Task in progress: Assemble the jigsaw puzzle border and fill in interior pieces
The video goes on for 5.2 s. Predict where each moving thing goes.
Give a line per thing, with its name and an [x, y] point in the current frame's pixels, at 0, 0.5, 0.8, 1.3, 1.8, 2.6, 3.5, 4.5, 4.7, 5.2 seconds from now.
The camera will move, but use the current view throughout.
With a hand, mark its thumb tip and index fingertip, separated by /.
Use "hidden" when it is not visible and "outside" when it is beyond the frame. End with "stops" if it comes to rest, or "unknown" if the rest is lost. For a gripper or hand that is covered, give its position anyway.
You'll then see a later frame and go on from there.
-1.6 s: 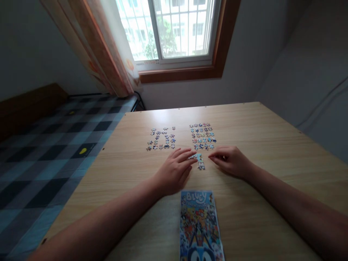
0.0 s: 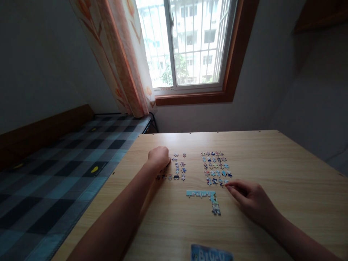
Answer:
small blue patterned jigsaw piece: [170, 159] [170, 160] [170, 159] [176, 149] [210, 217] [216, 226] [217, 225] [230, 217] [228, 219] [221, 221]
left hand: [169, 160]/[167, 159] [169, 161]/[167, 160] [168, 162]/[167, 160] [177, 151]/[173, 152] [210, 214]/[211, 213] [215, 222]/[210, 217] [217, 220]/[211, 216] [213, 222]/[212, 220] [212, 220]/[217, 204] [211, 219]/[220, 209]
right hand: [228, 187]/[224, 188] [227, 187]/[224, 189] [228, 188]/[224, 189] [227, 189]/[224, 190] [229, 209]/[223, 210] [233, 206]/[231, 208] [224, 229]/[220, 231] [235, 217]/[231, 219] [233, 219]/[229, 221] [227, 221]/[222, 223]

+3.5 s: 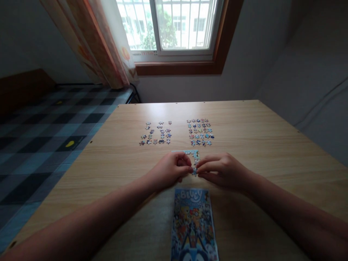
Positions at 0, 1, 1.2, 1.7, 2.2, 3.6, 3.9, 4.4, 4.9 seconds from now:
small blue patterned jigsaw piece: [195, 172] [206, 166] [204, 167] [199, 169] [198, 168] [198, 165] stops
left hand: [195, 170]/[191, 169] [192, 172]/[191, 172] [191, 171]/[197, 160] [190, 171]/[199, 163] [190, 170]/[199, 162] [169, 150]/[176, 152] [170, 152]/[175, 156] [171, 149]/[176, 153] [179, 164]/[190, 162]
right hand: [200, 175]/[197, 178] [211, 167]/[207, 169] [209, 168]/[205, 171] [204, 170]/[199, 173] [203, 167]/[199, 169] [206, 161]/[200, 160] [204, 161]/[196, 159] [203, 158]/[196, 158] [205, 156]/[198, 156]

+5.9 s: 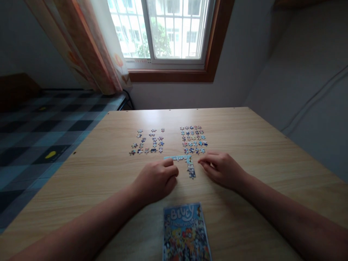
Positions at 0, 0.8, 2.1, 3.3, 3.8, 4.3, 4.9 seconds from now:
left hand: [173, 175]/[174, 181] [166, 178]/[164, 187] [165, 191]/[170, 193] [127, 147]/[124, 151] [128, 151]/[129, 150] [144, 154]/[145, 156] [145, 158]/[144, 156]
right hand: [203, 164]/[199, 167] [214, 163]/[223, 166] [215, 171]/[217, 175] [212, 168]/[214, 174] [212, 167]/[213, 173] [213, 166]/[212, 171] [213, 165]/[210, 170]

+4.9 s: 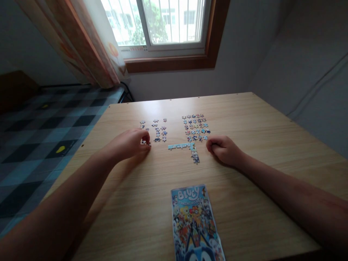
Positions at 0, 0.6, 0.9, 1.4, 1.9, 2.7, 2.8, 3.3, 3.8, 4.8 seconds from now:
small multicolored jigsaw piece: [149, 144] [187, 162] [190, 162] [190, 164] [194, 164] [198, 165] stops
left hand: [149, 148]/[147, 145] [189, 165]/[190, 165] [189, 165]/[198, 161] [190, 166]/[190, 165] [190, 165]/[192, 165] [189, 165]/[198, 161] [187, 165]/[198, 162] [183, 166]/[197, 161] [182, 166]/[198, 160] [174, 150]/[176, 147]
right hand: [215, 150]/[213, 154] [216, 151]/[211, 157] [213, 157]/[207, 164] [204, 161]/[201, 164] [198, 168]/[196, 163] [203, 166]/[201, 166] [203, 166]/[201, 166] [201, 167]/[200, 168] [201, 165]/[199, 164] [202, 165]/[201, 162]

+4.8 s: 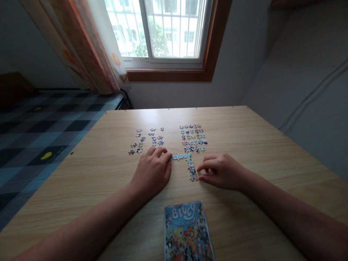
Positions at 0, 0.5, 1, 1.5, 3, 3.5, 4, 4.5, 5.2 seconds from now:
left hand: [170, 162]/[173, 158] [170, 159]/[171, 152] [170, 158]/[172, 152] [171, 158]/[173, 153] [176, 175]/[165, 186] [180, 176]/[164, 185] [178, 170]/[163, 184] stops
right hand: [199, 178]/[199, 175] [199, 179]/[202, 176] [202, 173]/[202, 177] [202, 171]/[199, 174] [211, 151]/[221, 165] [212, 147]/[219, 163] [215, 148]/[220, 166] [213, 148]/[223, 168] [213, 152]/[223, 170]

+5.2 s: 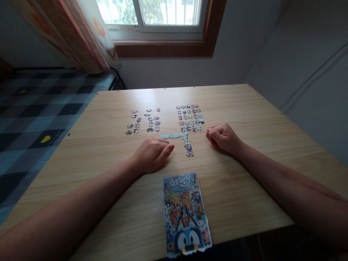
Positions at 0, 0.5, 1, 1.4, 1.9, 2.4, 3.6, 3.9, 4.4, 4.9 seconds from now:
left hand: [174, 146]/[159, 158] [127, 108]/[130, 128] unknown

